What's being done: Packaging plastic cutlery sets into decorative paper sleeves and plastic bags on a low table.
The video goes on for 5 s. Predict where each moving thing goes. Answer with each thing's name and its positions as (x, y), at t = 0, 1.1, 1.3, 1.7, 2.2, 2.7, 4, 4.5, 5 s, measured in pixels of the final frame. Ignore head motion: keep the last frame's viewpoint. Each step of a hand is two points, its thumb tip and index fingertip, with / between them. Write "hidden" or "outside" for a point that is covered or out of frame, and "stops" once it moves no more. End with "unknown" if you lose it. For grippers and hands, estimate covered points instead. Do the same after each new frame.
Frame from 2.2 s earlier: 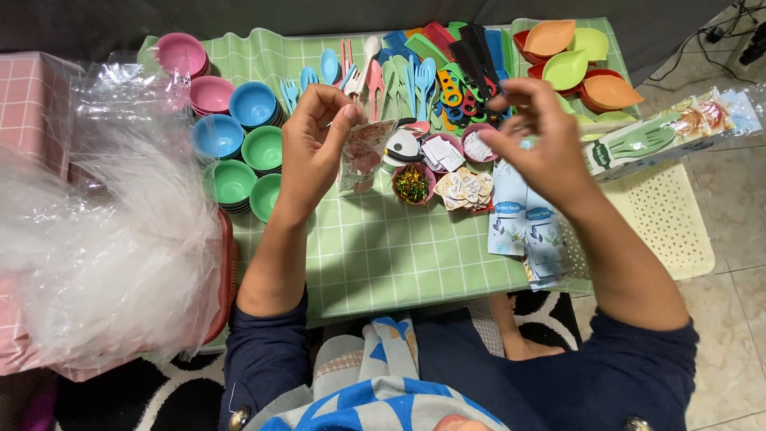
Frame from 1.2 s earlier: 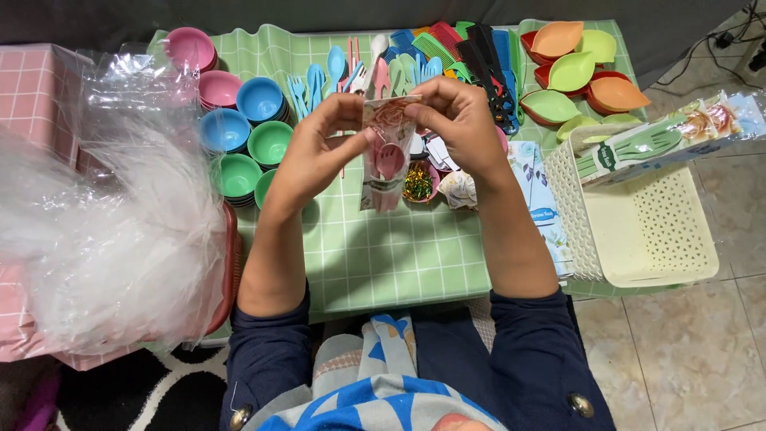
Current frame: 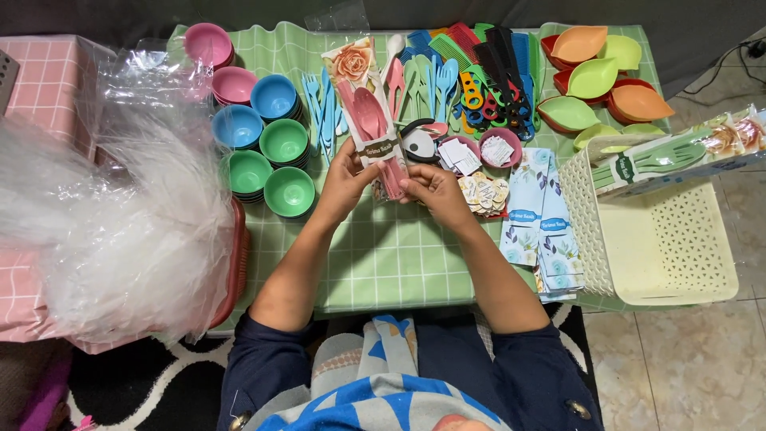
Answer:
pink cutlery set in rose-print package: (369, 117) (392, 171) (396, 171) (392, 166) (391, 172) (391, 187) (391, 207) (445, 199) (719, 160)
left hand: (385, 166)/(377, 137) (376, 151)/(385, 138) (376, 171)/(374, 142) (375, 170)/(374, 165) (377, 166)/(381, 153) (371, 163)/(375, 160) (369, 190)/(367, 203) (347, 148)/(355, 161) (322, 150)/(326, 160)
right hand: (402, 183)/(398, 173) (414, 160)/(422, 154) (418, 150)/(425, 148) (411, 159)/(413, 145) (408, 156)/(407, 158) (419, 159)/(432, 158) (413, 205)/(414, 209) (489, 185)/(489, 189) outside

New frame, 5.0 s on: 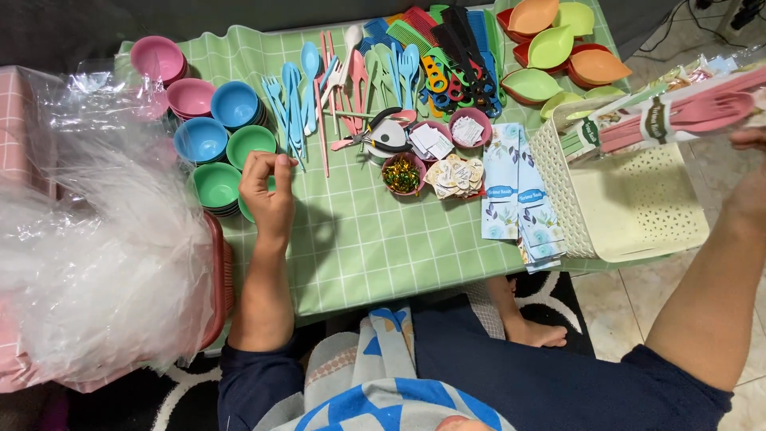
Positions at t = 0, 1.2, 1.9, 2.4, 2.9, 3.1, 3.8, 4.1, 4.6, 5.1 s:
pink cutlery set in rose-print package: (682, 117) (633, 117) (624, 127) stops
blue floral paper sleeve: (500, 182) (500, 182) (500, 182) (503, 186) (548, 187) (540, 206) (462, 217) (462, 216) (455, 214) (457, 211)
left hand: (287, 157)/(293, 167) (289, 159)/(295, 168) (280, 155)/(293, 166) (282, 155)/(294, 167) (296, 164)/(301, 171) (294, 170)/(299, 174) (59, 191)/outside (59, 174)/(24, 155) (25, 192)/(12, 182) (75, 187)/outside
right hand: outside/(742, 136) (671, 114)/(658, 128) (513, 169)/(514, 169) (505, 172)/(521, 154) (564, 194)/(604, 145) (551, 219)/(563, 213) (472, 225)/(481, 220) (472, 221)/(481, 220) (468, 219)/(476, 215) (472, 215)/(483, 212)

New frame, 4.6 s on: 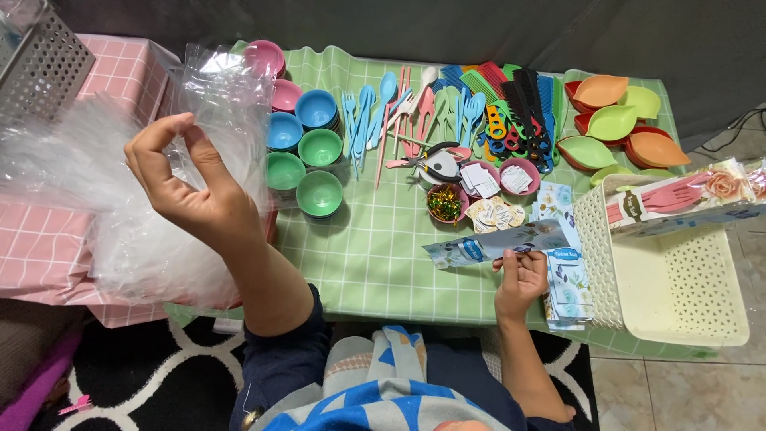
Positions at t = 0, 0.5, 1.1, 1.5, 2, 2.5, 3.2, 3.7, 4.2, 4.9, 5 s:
blue floral paper sleeve: (498, 245) (499, 245) (497, 246) (498, 248) (630, 169) (617, 128) (631, 119) (620, 98) (596, 96) (542, 109) (536, 111)
narrow clear plastic bag: hidden (228, 132) (388, 190) (412, 227) (413, 197) (347, 210) (420, 196) (419, 200) (413, 198) (407, 214) (404, 219)
left hand: (193, 130)/(192, 119) (216, 137)/(153, 107) (369, 184)/(383, 179) (407, 185)/(406, 167) (399, 144)/(404, 141) (382, 118)/(394, 116) (425, 149)/(429, 143) (427, 157)/(430, 149) (420, 148)/(416, 143) (435, 172)/(429, 166) (440, 180)/(441, 170)
right hand: (508, 254)/(517, 251) (512, 252)/(523, 251) (512, 252)/(522, 253) (512, 255)/(521, 254) (681, 195)/(692, 180) (634, 139)/(627, 128) (688, 139)/(664, 156) (663, 122)/(656, 122) (625, 111)/(633, 115) (559, 104)/(567, 117) (552, 107)/(562, 120)

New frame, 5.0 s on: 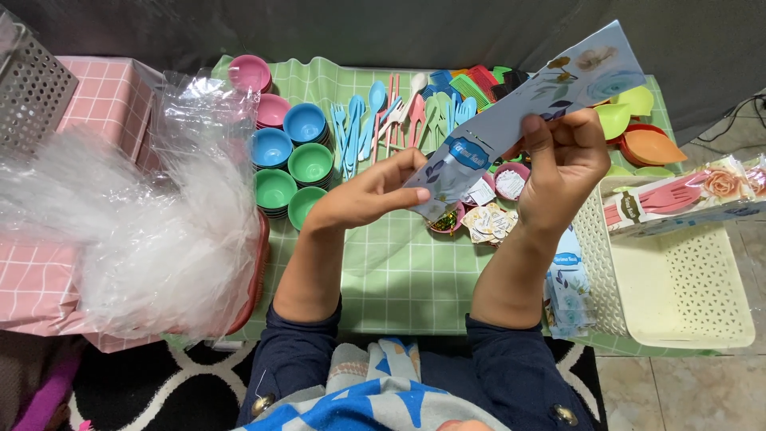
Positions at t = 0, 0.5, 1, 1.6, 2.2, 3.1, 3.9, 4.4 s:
blue floral paper sleeve: (521, 120) (490, 114) (457, 145) (438, 175) (411, 180) (396, 192) stops
narrow clear plastic bag: (393, 232) (412, 235) (417, 235) (418, 232) (399, 228) (392, 229) stops
light blue plastic spoon: (464, 113) (464, 113) (464, 113) (464, 113) (464, 113) (464, 113) (461, 111) (483, 47)
left hand: (428, 191)/(429, 181) (440, 214)/(461, 178) (436, 204)/(454, 161) (439, 195)/(460, 186) (378, 156)/(437, 188) (380, 163)/(420, 176) (374, 162)/(415, 174) (373, 162)/(415, 175)
right hand: (536, 115)/(548, 128) (445, 168)/(496, 117) (443, 191)/(453, 148) (472, 148)/(490, 104) (444, 150)/(441, 111) (471, 79)/(469, 76) (479, 92)/(478, 88) (529, 10)/(530, 12)

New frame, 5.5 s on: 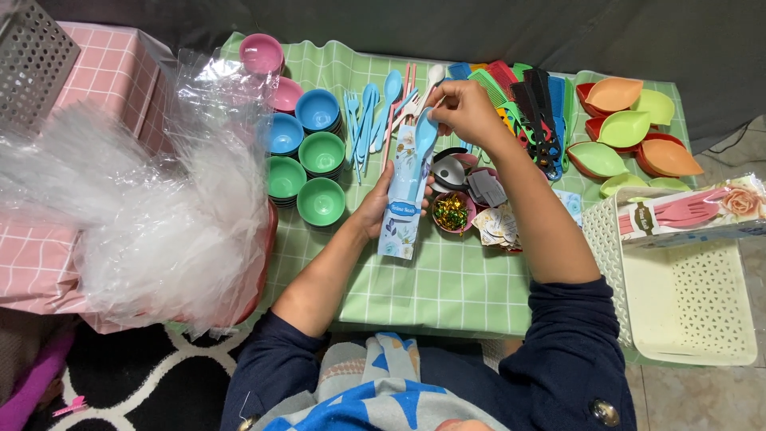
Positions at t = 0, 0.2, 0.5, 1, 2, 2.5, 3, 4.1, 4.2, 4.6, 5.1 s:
light blue plastic spoon: (420, 153) (416, 162) (417, 161) (410, 181) (408, 192) stops
light blue plastic fork: (469, 119) (469, 119) (469, 119) (469, 119) (469, 119) (469, 119) (477, 122) (415, 139) (414, 143) (410, 151) (400, 175)
right hand: (434, 118)/(429, 112) (430, 124)/(423, 120) (432, 122)/(426, 117) (425, 140)/(419, 136) (434, 137)/(427, 133) (483, 103)/(481, 90) (481, 111)/(478, 108) (428, 98)/(425, 95) (426, 103)/(422, 99) (421, 111)/(419, 105) (412, 132)/(406, 125)

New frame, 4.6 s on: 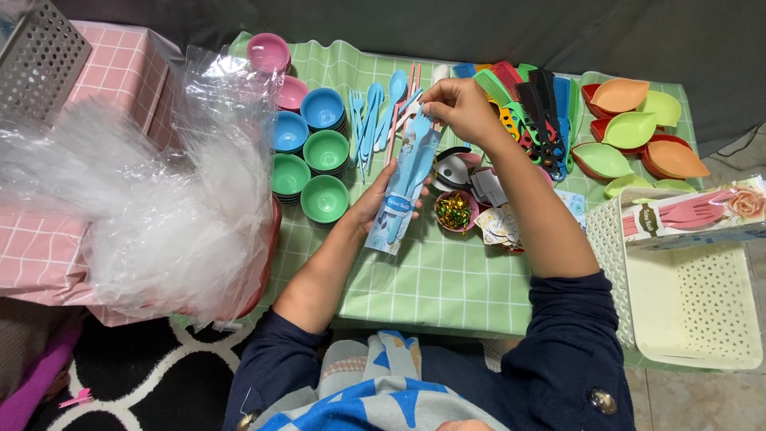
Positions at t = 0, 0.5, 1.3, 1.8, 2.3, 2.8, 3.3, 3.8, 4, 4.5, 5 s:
blue floral paper sleeve: (402, 188) (400, 187) (400, 187) (399, 186) (400, 186) (400, 187) (402, 188) (402, 187) (402, 188) (380, 181) (373, 180)
light blue plastic spoon: (412, 188) (408, 187) (409, 188) (408, 186) (408, 185) (407, 188) (409, 189) (409, 188) (409, 189) (387, 182) (380, 181)
light blue plastic fork: (414, 151) (403, 174) (400, 187) (398, 186) (399, 186) (398, 187) (401, 187) (401, 186) (401, 187) (380, 180) (373, 178)
light blue plastic chopstick: (469, 123) (469, 123) (469, 123) (469, 123) (478, 114) (479, 107) (477, 114) (480, 110) (486, 88) (394, 92) hidden
light blue plastic chopstick: (472, 124) (472, 124) (472, 124) (472, 124) (481, 115) (481, 108) (480, 115) (481, 113) (409, 142) (402, 126) hidden
left hand: (393, 159)/(428, 177) (391, 152)/(425, 176) (392, 154)/(425, 177) (390, 157)/(425, 174) (392, 156)/(427, 175) (392, 158)/(425, 174) (393, 158)/(427, 174) (394, 158)/(427, 174) (393, 158)/(426, 174) (360, 155)/(393, 161) (350, 152)/(385, 158)
right hand: (426, 111)/(423, 105) (417, 132)/(410, 124) (413, 145)/(406, 144) (474, 95)/(479, 84) (486, 83)/(487, 69) (495, 76)/(495, 62) (484, 98)/(482, 89) (486, 99)/(482, 90) (483, 96)/(479, 90) (399, 102)/(406, 99) (377, 121)/(377, 113)

